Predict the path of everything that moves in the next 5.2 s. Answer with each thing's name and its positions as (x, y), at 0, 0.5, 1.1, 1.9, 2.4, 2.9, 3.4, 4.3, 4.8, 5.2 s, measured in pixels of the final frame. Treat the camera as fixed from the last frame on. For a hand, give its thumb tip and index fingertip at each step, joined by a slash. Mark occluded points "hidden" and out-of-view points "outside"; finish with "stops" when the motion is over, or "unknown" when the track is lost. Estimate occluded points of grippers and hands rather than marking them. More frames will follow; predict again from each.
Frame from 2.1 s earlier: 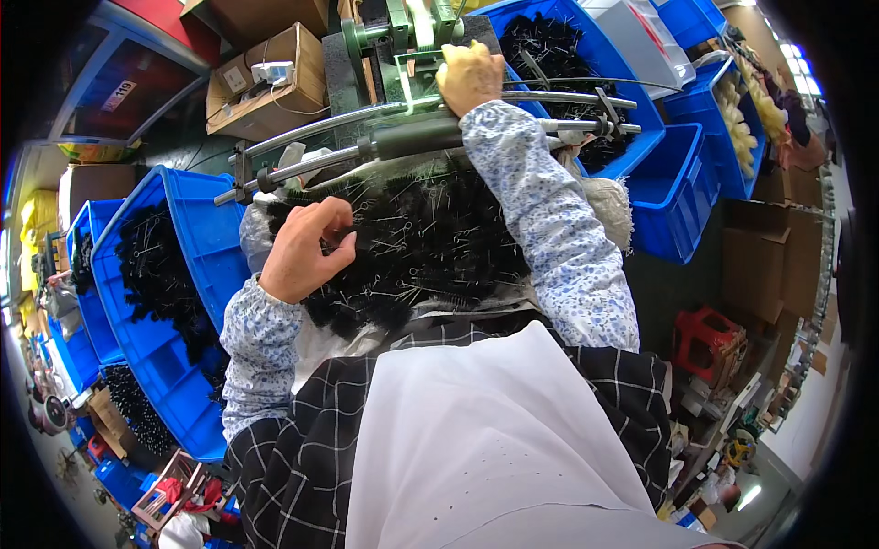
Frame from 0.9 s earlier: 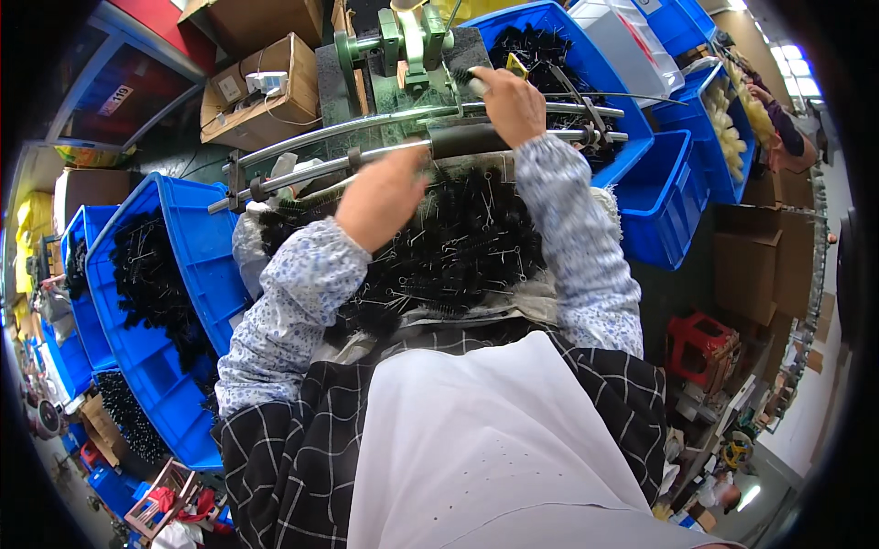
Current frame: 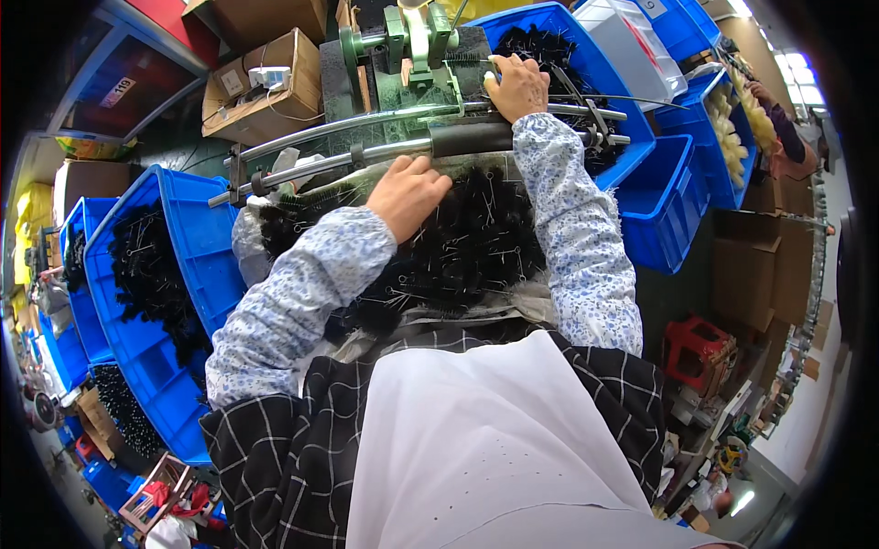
sliding carriage with black grip: (471, 139) (412, 143) (470, 139) (470, 139) (470, 139) (459, 140) (438, 142) (466, 139) stops
black wire-stem brush: (464, 63) (417, 65) hidden hidden hidden hidden hidden hidden hidden hidden
black wire-stem brush: hidden (404, 189) (404, 171) (453, 59) (447, 58) (453, 65) (433, 64) hidden hidden hidden
black wire-stem brush: hidden hidden hidden hidden hidden (381, 183) (380, 175) (444, 99) (454, 62) (463, 62)
left hand: (427, 198)/(437, 187) (404, 203)/(413, 179) (397, 184)/(399, 163) (403, 216)/(402, 193) (413, 211)/(405, 197) (391, 205)/(390, 182) (378, 188)/(385, 162) (432, 149)/(429, 114) (437, 221)/(448, 204) (422, 221)/(427, 214)
right hand: (489, 76)/(496, 60) (438, 74)/(443, 71) (550, 50)/(548, 42) (472, 64)/(464, 59) (470, 65)/(460, 56) (479, 78)/(483, 64) (459, 76)/(464, 69) (471, 113)/(462, 95) (474, 69)/(467, 60) (485, 77)/(494, 56)

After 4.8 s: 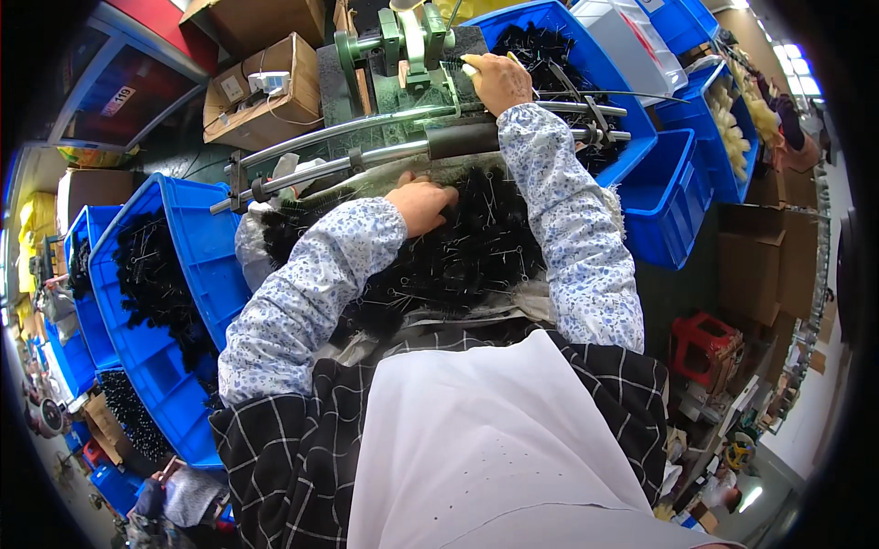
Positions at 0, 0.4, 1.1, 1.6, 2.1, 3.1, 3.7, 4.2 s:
sliding carriage with black grip: (464, 140) (467, 138) (449, 142) (476, 141) (476, 141) (476, 137) (422, 146) (481, 138)
black wire-stem brush: hidden hidden hidden (416, 164) (469, 73) (474, 70) (422, 66) (478, 59)
black wire-stem brush: hidden hidden hidden hidden hidden (444, 226) (411, 218) (421, 190)
left hand: (438, 222)/(449, 205) (423, 223)/(428, 215) (435, 216)/(437, 200) (424, 173)/(425, 155) (429, 245)/(451, 223) (441, 248)/(451, 215) (416, 238)/(428, 199) (422, 203)/(425, 180)
right hand: (472, 69)/(464, 60) (483, 76)/(491, 55) (468, 74)/(474, 67) (560, 44)/(561, 33) (484, 80)/(482, 68) (492, 77)/(497, 55) (444, 78)/(450, 66) (514, 54)/(507, 49)

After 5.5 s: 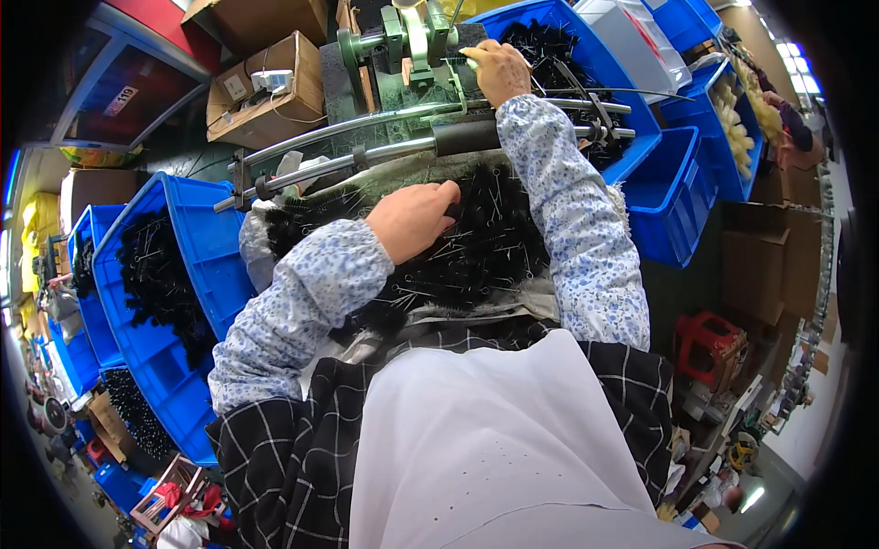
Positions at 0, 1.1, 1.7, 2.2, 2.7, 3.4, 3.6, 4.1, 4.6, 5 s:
sliding carriage with black grip: (468, 137) (482, 135) (475, 136) (467, 137) (467, 137) (451, 141) (421, 145) (486, 136) (478, 136) (471, 136)
black wire-stem brush: hidden (383, 172) (443, 129) (456, 62) (455, 62) (446, 63) (419, 64) (471, 58) hidden hidden
black wire-stem brush: hidden hidden hidden hidden hidden (364, 179) (362, 173) (352, 166) (424, 127) (459, 62)
left hand: (448, 221)/(450, 199) (370, 187)/(368, 166) (425, 142)/(421, 121) (421, 219)/(414, 193) (400, 208)/(395, 189) (375, 184)/(362, 168) (373, 180)/(360, 165) (352, 177)/(354, 151) (426, 145)/(424, 116) (406, 245)/(412, 224)
right hand: (478, 62)/(465, 52) (498, 60)/(495, 52) (452, 131)/(445, 105) (477, 67)/(467, 56) (475, 67)/(466, 55) (468, 73)/(472, 63) (441, 75)/(447, 68) (499, 57)/(497, 48) (456, 125)/(449, 101) (481, 67)/(477, 57)

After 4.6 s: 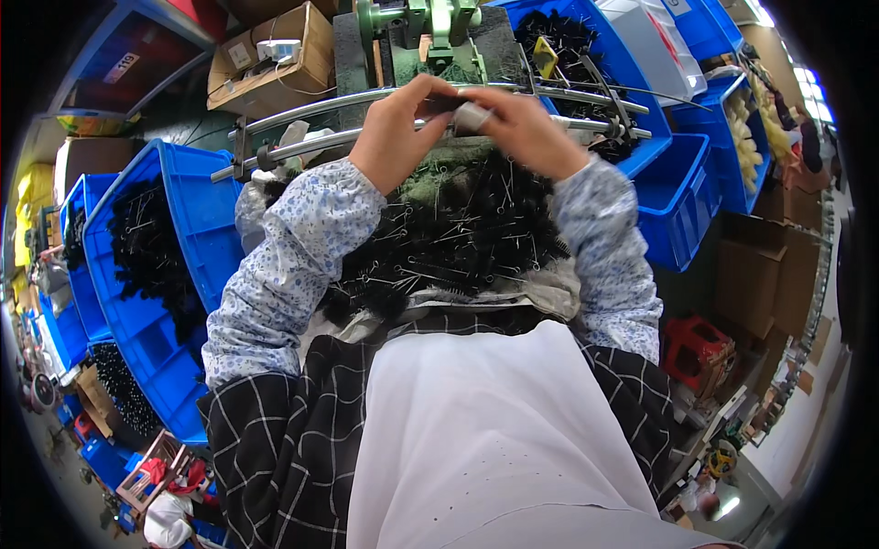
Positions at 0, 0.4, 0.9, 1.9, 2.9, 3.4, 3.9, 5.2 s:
sliding carriage with black grip: (493, 120) (486, 119) (486, 119) (421, 122) (480, 122) (480, 122) (485, 120) (493, 119)
black wire-stem brush: (444, 104) (482, 43) (482, 44) (435, 41) hidden hidden hidden hidden
black wire-stem brush: hidden hidden hidden (398, 163) (441, 95) (479, 44) (484, 39) hidden
black wire-stem brush: hidden hidden hidden hidden hidden hidden (422, 155) (435, 110)
left hand: (444, 123)/(445, 93) (411, 224)/(418, 204) (404, 228)/(410, 218) (401, 178)/(405, 150) (433, 120)/(436, 91) (417, 175)/(432, 159) (420, 170)/(430, 142) (444, 119)/(443, 99)
right hand: (476, 106)/(471, 81) (503, 51)/(500, 41) (501, 52)/(496, 38) (455, 54)/(460, 44) (468, 98)/(460, 83) (503, 50)/(498, 45) (502, 56)/(509, 39) (557, 39)/(556, 27)

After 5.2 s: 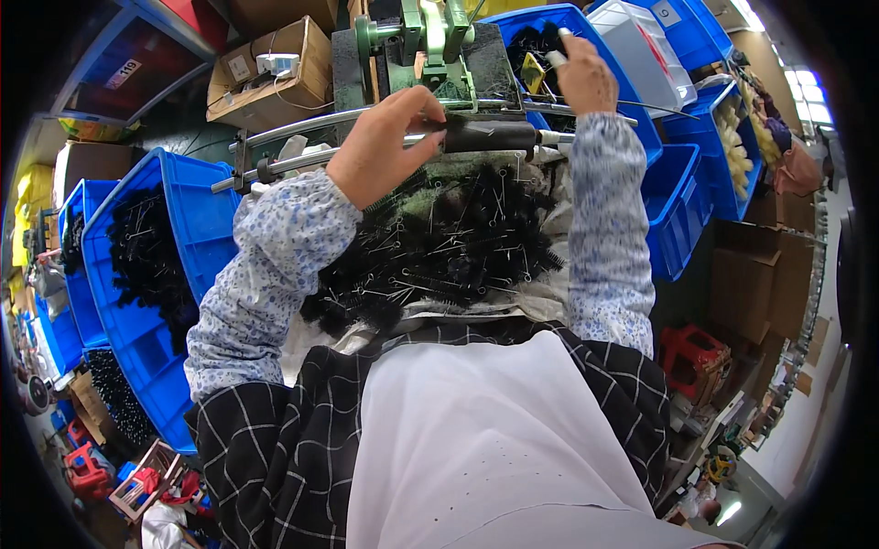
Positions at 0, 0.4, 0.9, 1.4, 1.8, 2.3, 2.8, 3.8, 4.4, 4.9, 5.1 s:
sliding carriage with black grip: (490, 136) (490, 136) (490, 136) (490, 136) (481, 136) (439, 134) (487, 136) (487, 136) (465, 136) (465, 135) (497, 135)
black wire-stem brush: (430, 126) (482, 61) (472, 56) (467, 55) (475, 57) (443, 58) hidden hidden hidden hidden hidden
black wire-stem brush: hidden hidden hidden (411, 168) (385, 152) (385, 137) (405, 131) (475, 62) (465, 57) (462, 58) (489, 59)
black wire-stem brush: hidden hidden hidden hidden hidden hidden hidden hidden (325, 169) (212, 176) (235, 172)
left hand: (438, 135)/(438, 116) (420, 169)/(429, 143) (411, 198)/(420, 175) (411, 182)/(415, 158) (388, 167)/(394, 137) (382, 152)/(391, 125) (408, 144)/(409, 121) (382, 216)/(388, 205) (336, 180)/(332, 160) (225, 177)/(215, 163) (236, 173)/(234, 152)
right hand: (550, 55)/(549, 43) (501, 75)/(494, 59) (488, 64)/(483, 54) (483, 62)/(477, 50) (496, 72)/(503, 58) (466, 69)/(471, 63) (554, 51)/(549, 42) (493, 66)/(489, 57) (488, 72)/(492, 62) (490, 68)/(492, 57) (521, 57)/(522, 49)

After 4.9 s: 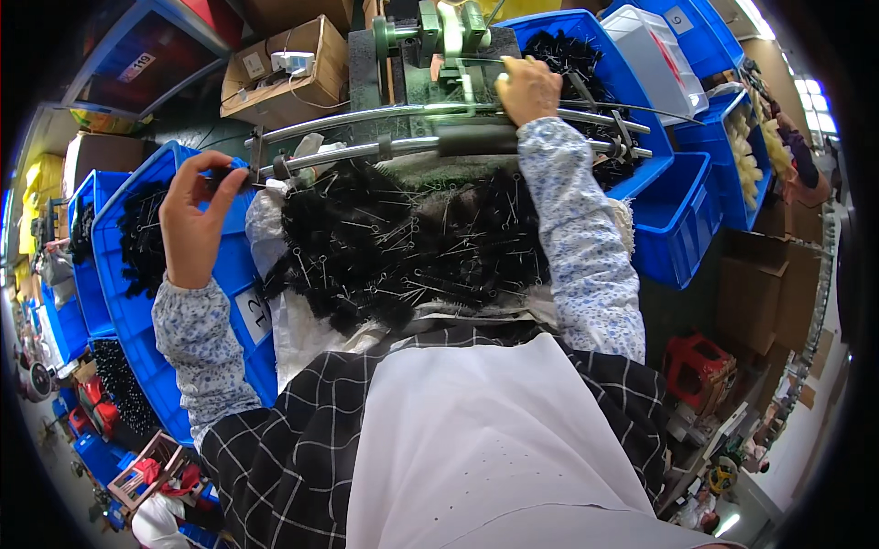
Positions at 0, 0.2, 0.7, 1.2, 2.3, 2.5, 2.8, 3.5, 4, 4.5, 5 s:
sliding carriage with black grip: (478, 139) (508, 139) (499, 140) (491, 140) (435, 141) (447, 140) (508, 138) (515, 139) stops
black wire-stem brush: (475, 62) (501, 63) hidden hidden hidden hidden hidden hidden hidden hidden hidden
black wire-stem brush: (228, 173) (251, 169) (447, 130) (487, 63) (445, 64) (450, 66) (506, 64) hidden hidden hidden hidden
black wire-stem brush: hidden hidden hidden hidden hidden hidden (383, 180) (419, 154) (493, 65) (482, 62) (480, 60)
left hand: (241, 174)/(230, 160) (252, 171)/(251, 150) (431, 149)/(427, 126) (396, 216)/(405, 182) (361, 217)/(361, 199) (368, 217)/(369, 199) (374, 202)/(370, 176) (406, 170)/(396, 155) (373, 222)/(367, 198) (383, 215)/(387, 192) (408, 212)/(396, 181)
right hand: (502, 72)/(504, 61) (533, 62)/(534, 54) (478, 131)/(470, 107) (506, 73)/(503, 60) (466, 74)/(471, 69) (476, 73)/(480, 69) (529, 67)/(529, 59) (440, 167)/(431, 146) (511, 71)/(505, 66) (500, 67)/(491, 59) (495, 71)/(499, 51)

